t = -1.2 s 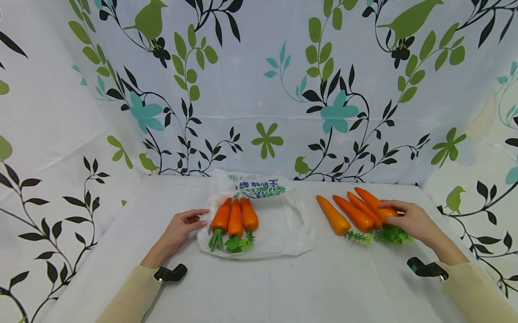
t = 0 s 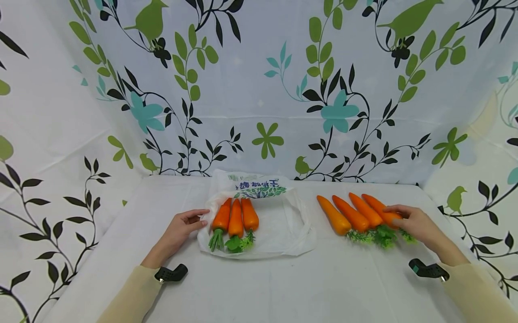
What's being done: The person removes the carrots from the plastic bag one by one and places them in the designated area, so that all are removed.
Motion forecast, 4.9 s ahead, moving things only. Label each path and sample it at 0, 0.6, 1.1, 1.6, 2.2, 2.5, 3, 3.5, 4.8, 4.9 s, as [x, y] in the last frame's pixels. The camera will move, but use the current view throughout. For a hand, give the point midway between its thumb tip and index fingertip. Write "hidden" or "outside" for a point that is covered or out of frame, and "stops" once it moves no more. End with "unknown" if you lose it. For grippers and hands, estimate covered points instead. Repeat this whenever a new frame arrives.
orange carrot with a thin leafy sprig: [383, 211] [371, 213] [368, 213] [373, 214] stops
right hand: [380, 215] [372, 218] [370, 218] [374, 216] [374, 212] [362, 211] [330, 217] [301, 221] [253, 219] [252, 220]

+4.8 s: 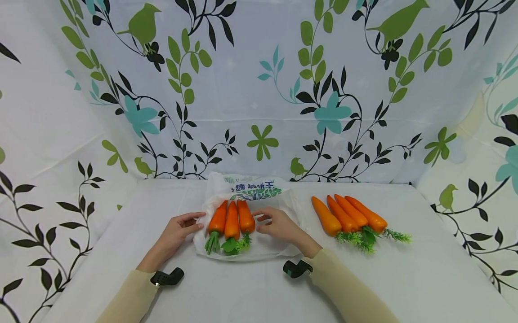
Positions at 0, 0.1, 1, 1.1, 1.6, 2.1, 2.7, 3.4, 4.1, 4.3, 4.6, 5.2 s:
orange carrot with light green leaves: [245, 216] [245, 216] [245, 219] [246, 220] [252, 223] [267, 223] [295, 227] [344, 218] [374, 211] [381, 208] [385, 207] [384, 211]
right hand: [249, 221] [248, 221] [241, 228] [242, 229] [251, 229] [267, 228] [298, 231] [346, 221] [376, 215] [382, 212] stops

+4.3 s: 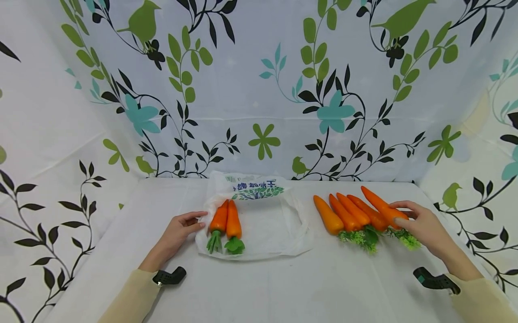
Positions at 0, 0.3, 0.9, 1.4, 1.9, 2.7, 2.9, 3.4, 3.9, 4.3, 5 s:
right hand: [385, 212] [389, 210] [388, 211] [383, 218] [381, 219] [385, 215] [382, 213] [361, 213] [334, 217] [309, 219] [252, 227]

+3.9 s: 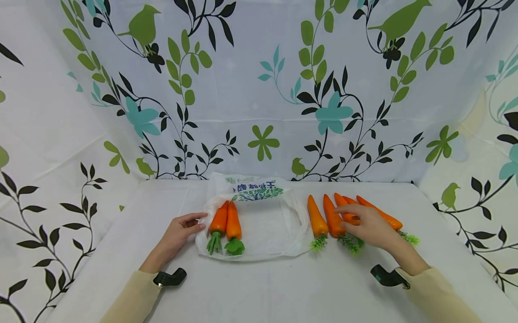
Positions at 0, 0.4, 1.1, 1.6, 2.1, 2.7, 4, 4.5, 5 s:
orange carrot with broad green leaves: [233, 222] [233, 222] [233, 222] [233, 222] [232, 220] [240, 223] [252, 222] [270, 222] [288, 222]
right hand: [333, 217] [308, 219] [251, 228] [231, 227] [227, 229] [235, 229] [251, 224] [269, 223] [288, 222]

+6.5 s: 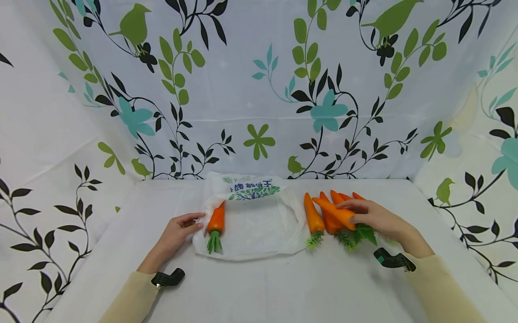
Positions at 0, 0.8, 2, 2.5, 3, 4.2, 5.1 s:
orange carrot with broad green leaves: [336, 214] [376, 200] [387, 207] [384, 209] [389, 210] stops
right hand: [338, 213] [376, 201] [391, 207] [390, 212] [395, 210] [357, 212] [295, 231]

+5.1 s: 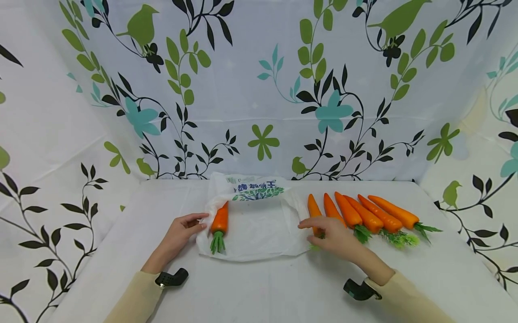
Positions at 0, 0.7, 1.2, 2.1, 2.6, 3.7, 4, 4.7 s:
orange carrot with green stalks: [220, 219] [220, 219] [220, 219] [221, 219] [223, 221] [228, 224] [232, 222] [260, 217]
right hand: [299, 232] [251, 226] [230, 225] [216, 229] [219, 227] [224, 231] [231, 232] [262, 228]

